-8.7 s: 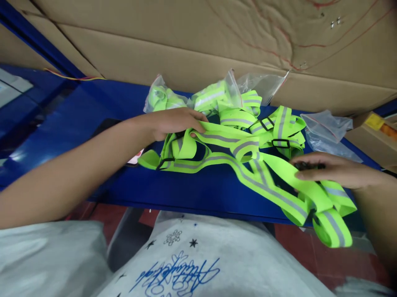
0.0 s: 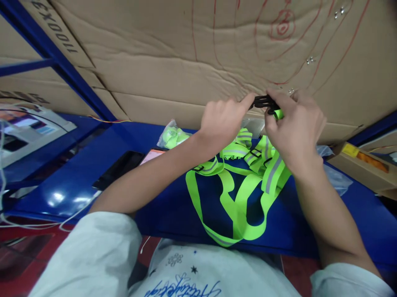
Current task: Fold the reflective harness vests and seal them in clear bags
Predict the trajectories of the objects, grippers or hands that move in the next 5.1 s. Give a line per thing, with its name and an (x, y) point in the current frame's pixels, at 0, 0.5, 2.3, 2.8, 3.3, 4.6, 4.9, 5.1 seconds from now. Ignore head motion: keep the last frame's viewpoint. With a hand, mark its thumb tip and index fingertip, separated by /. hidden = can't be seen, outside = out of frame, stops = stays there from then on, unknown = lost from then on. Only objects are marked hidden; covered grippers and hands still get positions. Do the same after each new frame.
neon green reflective harness vest: (239, 181) (236, 178) hidden (240, 156) (230, 148) (230, 160) (226, 160) (223, 163)
right hand: (271, 111)/(269, 90) (276, 107)/(269, 93) (235, 145)/(228, 140) (255, 117)/(242, 89) (240, 121)/(230, 87) (216, 115)/(226, 137) (210, 118)/(224, 141) (209, 123)/(220, 143)

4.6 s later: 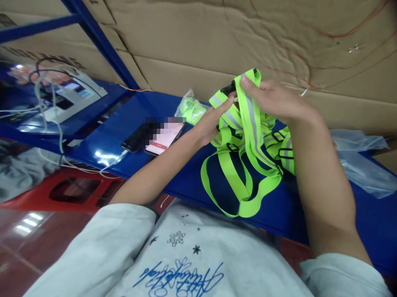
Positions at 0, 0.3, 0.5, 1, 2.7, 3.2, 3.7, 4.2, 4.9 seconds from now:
neon green reflective harness vest: (245, 136) (241, 135) (237, 138) (231, 142) (223, 171) (215, 167) (224, 162) (219, 170) (223, 168)
left hand: (237, 96)/(246, 90) (233, 99)/(242, 92) (227, 99)/(237, 92) (230, 111)/(233, 92) (246, 166)/(250, 172) (241, 168)/(243, 173) (237, 173)/(242, 182) (236, 174)/(241, 180) (239, 172)/(245, 168)
right hand: (237, 74)/(245, 108) (229, 80)/(242, 113) (227, 88)/(237, 116) unknown

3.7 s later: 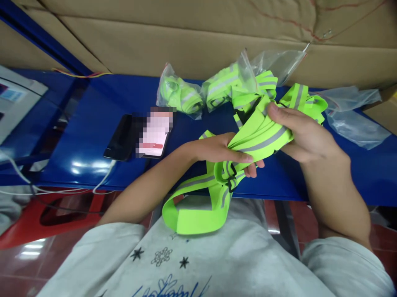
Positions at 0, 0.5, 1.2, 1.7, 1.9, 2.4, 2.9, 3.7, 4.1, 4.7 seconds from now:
neon green reflective harness vest: (242, 153) (235, 160) (237, 157) (241, 152) (246, 145) (261, 138) (251, 144) (251, 143) (249, 143) (244, 148)
left hand: (263, 164)/(263, 168) (259, 164)/(260, 165) (258, 158)/(259, 151) (256, 171)/(264, 161) (256, 153)/(243, 154) (265, 174)/(266, 164) (264, 154)/(258, 148) (264, 160)/(273, 156) (267, 161)/(265, 148) (255, 165)/(258, 163)
right hand: (261, 108)/(247, 127) (231, 146)/(232, 119) (243, 144)/(241, 115) (257, 128)/(253, 110) (260, 121)/(258, 108) (277, 115)/(278, 96) (259, 115)/(266, 103) (258, 123)/(254, 114) (260, 109)/(252, 117) (260, 115)/(249, 123)

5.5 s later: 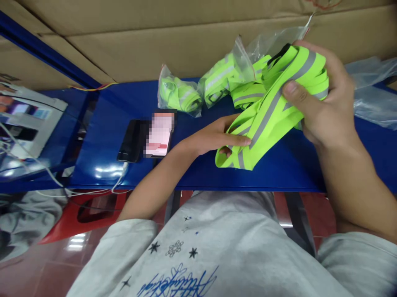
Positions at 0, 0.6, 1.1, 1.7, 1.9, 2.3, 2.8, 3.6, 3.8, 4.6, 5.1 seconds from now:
neon green reflective harness vest: (276, 107) (284, 96) (270, 107) (270, 118) (264, 123) (255, 134) (265, 119) (255, 120) (251, 123) (257, 104) (253, 108)
left hand: (256, 145)/(254, 131) (248, 110)/(242, 114) (253, 138)/(247, 80) (261, 153)/(257, 143) (263, 148)/(251, 146) (261, 154)/(244, 149) (258, 153)/(253, 146) (257, 136)/(250, 138) (260, 142)/(249, 141) (250, 116)/(231, 105) (258, 127)/(253, 106)

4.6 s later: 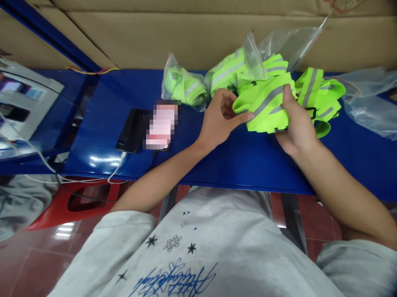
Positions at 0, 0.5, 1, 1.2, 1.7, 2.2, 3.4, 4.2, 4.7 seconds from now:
neon green reflective harness vest: (265, 103) (262, 106) (256, 108) (254, 105) (270, 136) (261, 132) (251, 110) (256, 113) (252, 109)
clear plastic zip bag: (288, 48) (288, 48) (288, 48) (288, 48) (290, 83) (291, 68) (294, 61) (292, 71) (301, 55)
left hand: (258, 114)/(238, 102) (266, 125)/(261, 104) (260, 118)/(260, 101) (259, 120)/(257, 105) (270, 150)/(266, 130) (266, 143)/(260, 126) (259, 118)/(243, 110) (264, 114)/(253, 110) (242, 91)/(247, 94)
right hand: (279, 89)/(260, 91) (265, 107)/(257, 102) (305, 69)/(279, 63) (328, 48)/(330, 12) (284, 78)/(284, 68) (262, 103)/(257, 103) (265, 123)/(260, 120) (268, 119)/(268, 115) (256, 130)/(244, 126)

